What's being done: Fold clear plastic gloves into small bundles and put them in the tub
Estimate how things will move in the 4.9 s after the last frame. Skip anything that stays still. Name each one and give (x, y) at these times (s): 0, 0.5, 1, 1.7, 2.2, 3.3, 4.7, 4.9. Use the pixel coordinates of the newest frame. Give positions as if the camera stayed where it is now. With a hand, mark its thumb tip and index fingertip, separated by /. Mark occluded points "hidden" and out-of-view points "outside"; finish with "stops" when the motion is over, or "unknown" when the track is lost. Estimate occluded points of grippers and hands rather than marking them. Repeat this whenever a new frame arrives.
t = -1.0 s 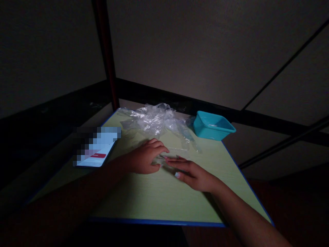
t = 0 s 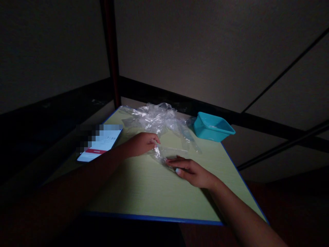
left hand: (156, 146)/(159, 146) (156, 134)/(155, 138) (166, 156)/(165, 138) (162, 157)/(164, 142) (164, 155)/(166, 141) (156, 130)/(161, 138) (147, 125)/(156, 130) (140, 120)/(153, 128)
right hand: (176, 173)/(165, 165) (176, 174)/(167, 159) (178, 164)/(177, 144) (178, 165)/(176, 147) (181, 162)/(177, 145) (178, 170)/(172, 151) (182, 199)/(164, 177) (183, 199)/(165, 180)

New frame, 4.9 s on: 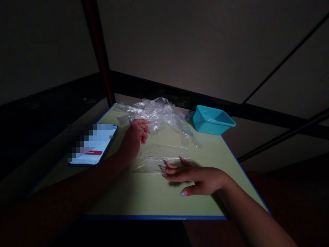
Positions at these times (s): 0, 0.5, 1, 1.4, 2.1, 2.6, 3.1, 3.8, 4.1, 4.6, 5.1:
left hand: (133, 117)/(149, 124) (117, 110)/(137, 118) (118, 109)/(138, 121) (123, 109)/(141, 125) (123, 110)/(142, 128) (126, 115)/(139, 129) (136, 116)/(131, 131) (134, 118)/(155, 126) (135, 119)/(156, 127) (160, 140)/(160, 142) (160, 161)/(163, 150)
right hand: (183, 196)/(163, 178) (175, 178)/(167, 152) unknown

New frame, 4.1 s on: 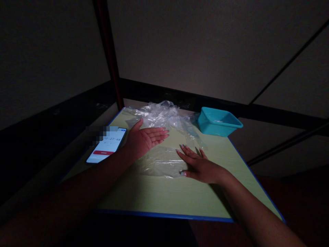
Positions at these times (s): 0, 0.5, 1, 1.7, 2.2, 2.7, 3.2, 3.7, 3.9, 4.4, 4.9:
clear plastic glove: (161, 162) (164, 164) (171, 164) (165, 163) (165, 162) (165, 162) (166, 161) (166, 161) (166, 161) (166, 162) (167, 164)
left hand: (143, 121)/(163, 129) (166, 141)/(167, 144) (167, 162)/(169, 151) (154, 139)/(154, 141) (154, 137)/(153, 140) (159, 144)/(156, 143) (153, 130)/(150, 134) (157, 144)/(149, 143) (157, 141)/(152, 142) (158, 137)/(151, 144) (160, 147)/(152, 146)

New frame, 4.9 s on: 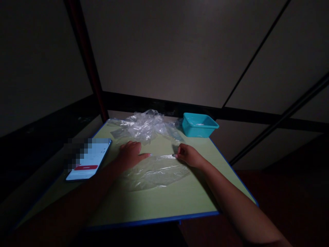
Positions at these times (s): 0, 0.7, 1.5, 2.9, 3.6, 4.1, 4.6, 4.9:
clear plastic glove: (155, 170) (156, 170) (156, 166) (162, 165) (163, 159) (164, 162) (163, 158) (164, 161)
left hand: (147, 154)/(139, 154) (149, 151)/(144, 155) (140, 145)/(134, 150) (160, 183)/(165, 168) (159, 166)/(164, 167) (156, 163)/(156, 165) (152, 156)/(149, 161) (152, 156)/(149, 161)
right hand: (175, 155)/(180, 154) (178, 154)/(177, 154) (180, 153)/(179, 154) (176, 189)/(161, 177) (176, 166)/(176, 161) (179, 161)/(182, 162) (179, 159)/(182, 161) (183, 160)/(184, 163)

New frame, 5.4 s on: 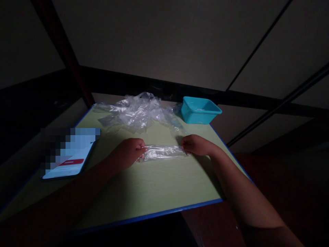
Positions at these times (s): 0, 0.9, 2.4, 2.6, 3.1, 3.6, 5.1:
clear plastic glove: (161, 152) (160, 151) (152, 152) (151, 152) (152, 152) (150, 152) (147, 152)
left hand: (148, 149)/(144, 155) (146, 149)/(142, 152) (141, 141)/(140, 141) (138, 134)/(135, 141) (148, 160)/(144, 156) (140, 156)/(138, 157) (114, 161)/(114, 161)
right hand: (182, 148)/(185, 152) (184, 145)/(186, 147) (162, 160)/(157, 140) (163, 159)/(158, 140) unknown

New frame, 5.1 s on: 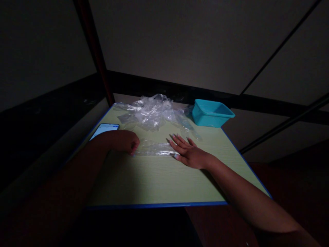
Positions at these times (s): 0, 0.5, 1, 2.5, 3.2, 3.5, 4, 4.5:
clear plastic glove: (158, 149) (161, 149) (164, 150) (163, 150) (170, 147) (171, 148) (169, 149) (168, 147)
left hand: (130, 153)/(130, 154) (157, 142)/(151, 141) (160, 144)/(162, 141) (163, 156)/(155, 137) (170, 169)/(173, 154) (168, 171)/(174, 151) (166, 154)/(169, 140) (163, 150)/(166, 138)

